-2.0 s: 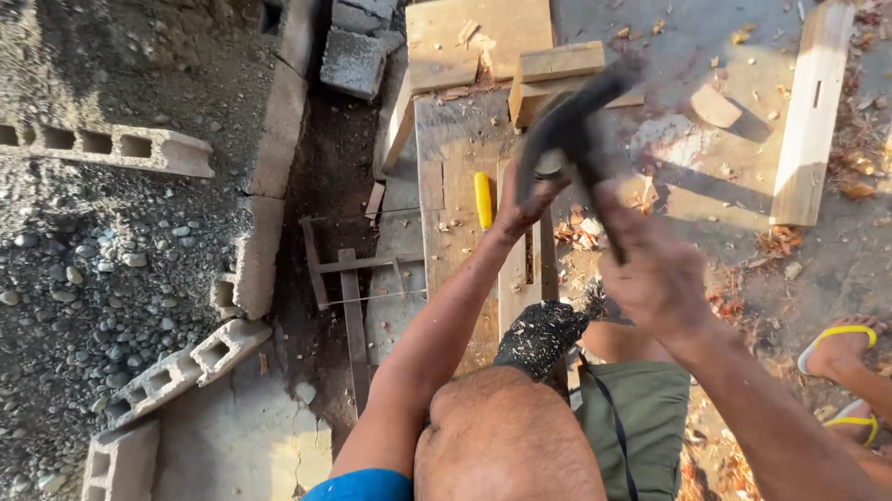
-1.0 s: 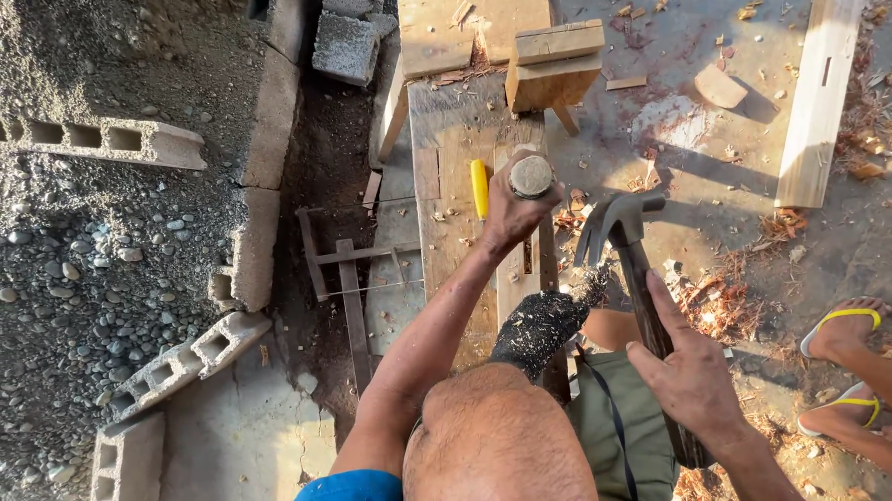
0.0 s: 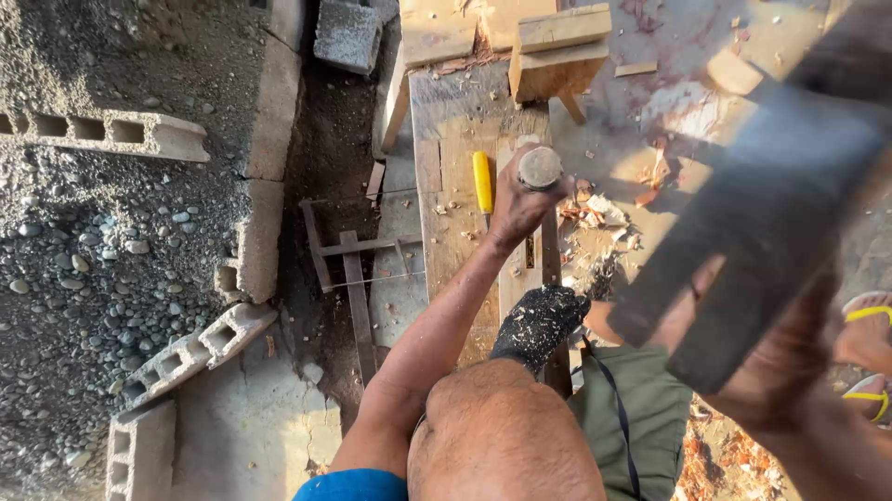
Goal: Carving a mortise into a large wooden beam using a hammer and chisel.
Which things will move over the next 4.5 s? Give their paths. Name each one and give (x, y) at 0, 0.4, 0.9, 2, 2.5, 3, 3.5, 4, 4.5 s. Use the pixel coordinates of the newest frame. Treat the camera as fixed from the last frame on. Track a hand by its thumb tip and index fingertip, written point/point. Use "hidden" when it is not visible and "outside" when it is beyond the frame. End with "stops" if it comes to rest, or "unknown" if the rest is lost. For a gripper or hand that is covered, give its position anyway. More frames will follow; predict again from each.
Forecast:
claw hammer with dark handle: (760, 237) (621, 279) (668, 343) (627, 250) (669, 324) (655, 335) (598, 288) (595, 286) (696, 327)
wide chisel with wooden handle: (537, 175) (524, 219) (515, 201) (538, 205) (517, 210) (520, 223) (516, 225) (513, 226) (509, 228)
left hand: (564, 184)/(554, 163) (555, 220)/(550, 187) (547, 203)/(539, 190) (567, 213)/(557, 190) (551, 217)/(540, 202) (556, 226)/(544, 212) (556, 224)/(548, 204) (558, 238)/(553, 215) (543, 230)/(533, 215)
right hand: (672, 288)/(729, 212) (612, 326)/(628, 249) (647, 374)/(689, 309) (627, 304)/(625, 247) (648, 369)/(687, 298) (638, 376)/(675, 308) (613, 333)/(603, 263) (612, 322)/(603, 260) (661, 359)/(714, 298)

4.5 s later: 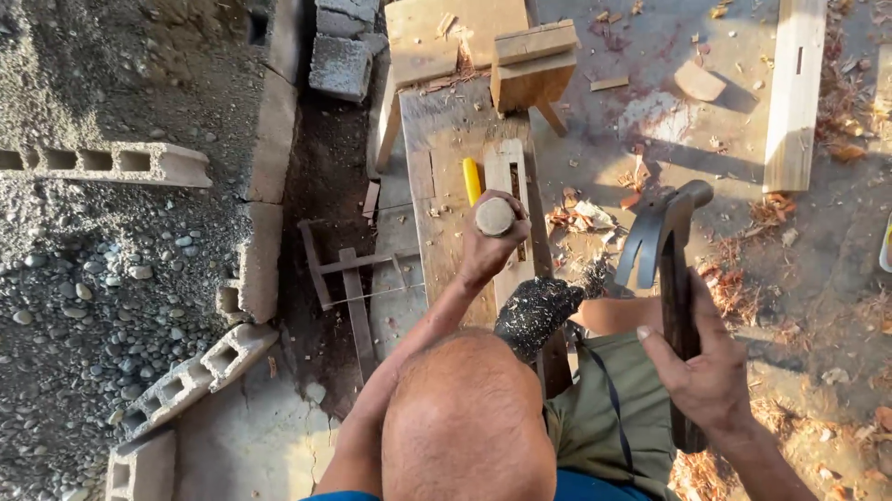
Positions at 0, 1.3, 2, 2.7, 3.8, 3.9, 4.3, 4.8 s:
claw hammer with dark handle: (676, 299) (646, 263) (643, 319) (585, 284) (647, 329) (650, 324) (656, 304) (633, 300)
wide chisel with wooden handle: (495, 221) (520, 221) (501, 216) hidden (531, 196) (530, 197) (547, 246) (509, 187)
left hand: (527, 221)/(516, 207) (546, 216)/(537, 207) (535, 218)/(523, 205) (547, 260)/(536, 229) (555, 209)/(547, 190) (561, 213)/(550, 195) (571, 250)/(561, 232) (543, 213)/(536, 189)
right hand: (647, 333)/(690, 270) (616, 316)/(631, 268) (631, 353)/(651, 282) (596, 316)/(589, 258) (637, 359)/(654, 288) (641, 361)/(661, 290) (641, 349)/(680, 279) (620, 332)/(640, 269)

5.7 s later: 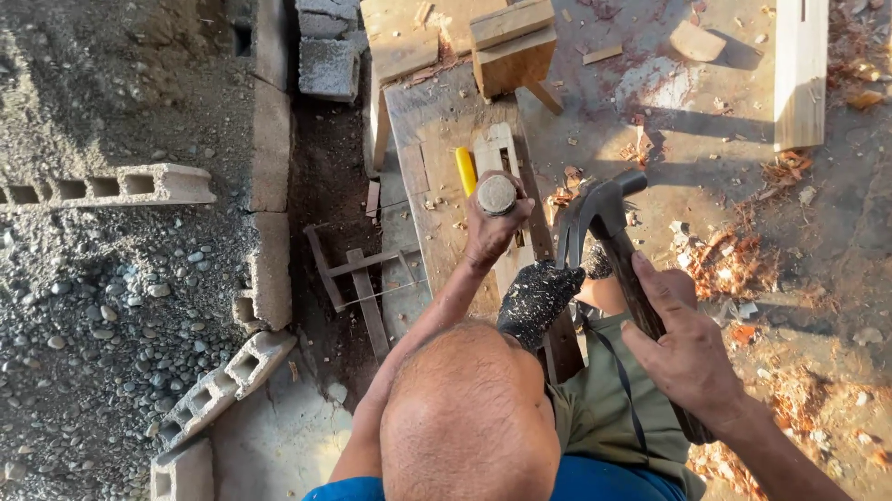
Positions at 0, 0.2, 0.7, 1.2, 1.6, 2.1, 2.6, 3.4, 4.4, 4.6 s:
claw hammer with dark handle: (636, 292) (599, 267) (589, 242) (597, 241) (585, 279) (712, 379) (652, 344) (625, 349) (629, 302) (645, 270)
wide chisel with wooden handle: (496, 200) (495, 207) (513, 208) (529, 209) (485, 199) (442, 189) (438, 208) (429, 204) stops
narrow chisel with yellow handle: (468, 184) (468, 184) (468, 184) (468, 184) (468, 184) (468, 184) (468, 184) (468, 184) (490, 93) (490, 94)
left hand: (530, 205)/(517, 189) (532, 207)/(518, 189) (551, 210)/(530, 166) (553, 213)/(536, 180) (542, 241)/(538, 223) (467, 136)/(455, 143) (444, 185)/(413, 179) (468, 194)/(459, 193) (511, 71)/(507, 85) (514, 74)/(509, 90)
right hand: (626, 330)/(643, 251) (601, 303)/(613, 232) (594, 290)/(596, 218) (599, 291)/(602, 220) (594, 313)/(582, 247) (684, 408)/(729, 353) (636, 393)/(667, 329) (607, 368)/(628, 313) (604, 313)/(633, 259) (617, 289)/(646, 224)

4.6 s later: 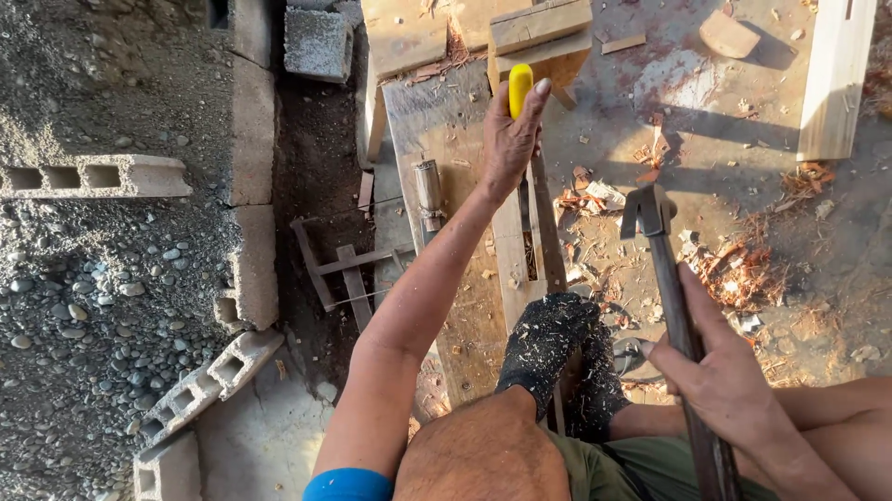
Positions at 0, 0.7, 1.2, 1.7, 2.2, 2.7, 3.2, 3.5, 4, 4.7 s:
claw hammer with dark handle: (680, 327) (700, 95) (752, 80) (692, 104) (764, 354) (723, 470) (656, 450) (651, 463) (694, 355) (631, 152)
narrow chisel with yellow handle: (521, 118) (523, 110) (531, 122) (522, 128) (551, 161) (543, 163) (485, 196) (480, 215) (521, 156) (516, 167)
left hand: (546, 87)/(537, 101) (556, 94)/(545, 104) (565, 109)/(547, 122) (554, 113)/(536, 127) (581, 161)/(566, 143) (553, 158)/(525, 144) (504, 193)/(480, 175) (503, 211)/(476, 194) (552, 137)/(540, 153) (542, 153)/(534, 162)
right hand: (648, 347)/(683, 272) (655, 87)/(675, 79) (650, 106)/(667, 54) (660, 137)/(664, 15) (729, 367)/(774, 283) (693, 485)/(736, 441) (643, 483)/(663, 430) (645, 493)/(658, 436) (664, 371)/(695, 312) (601, 143)/(602, 68)

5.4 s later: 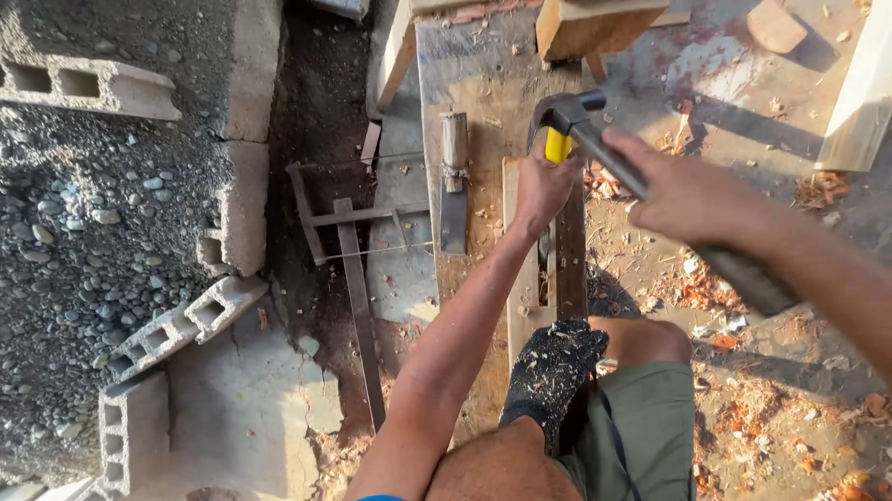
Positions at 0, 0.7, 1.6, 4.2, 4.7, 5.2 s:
claw hammer with dark handle: (644, 188) (863, 129) (678, 177) (706, 311) (709, 299) (829, 409)
narrow chisel with yellow handle: (553, 161) (547, 159) (553, 163) hidden hidden (624, 74)
right hand: (639, 219)/(618, 132) (800, 85)/(802, 96) (657, 146)/(665, 118) (658, 352)/(692, 311) (662, 341)/(696, 299) (790, 416)/(836, 390)

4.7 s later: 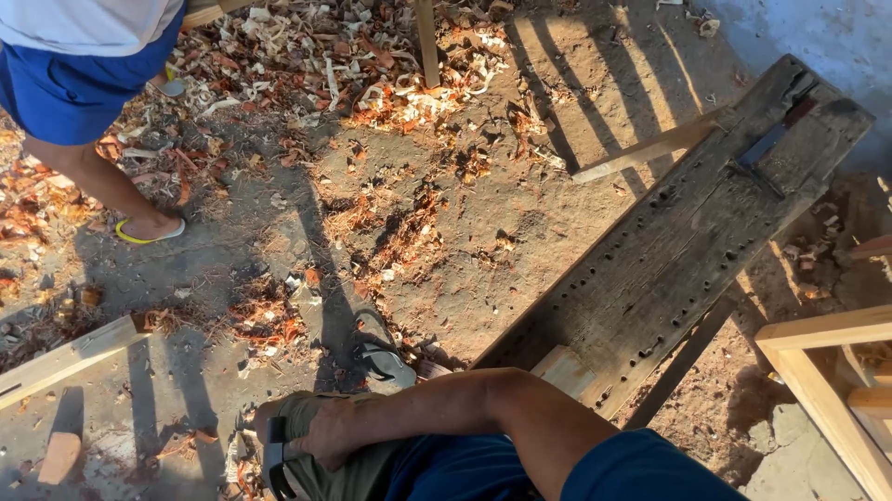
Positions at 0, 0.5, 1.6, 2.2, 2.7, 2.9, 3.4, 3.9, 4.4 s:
claw hammer with dark handle: (276, 456) (283, 392) outside outside outside outside outside outside (201, 472)
left hand: (238, 401)/(243, 380) outside outside outside outside outside outside outside outside
right hand: (329, 467)/(289, 453) (297, 415)/(274, 388) outside outside outside outside outside outside (215, 493)/(163, 484)

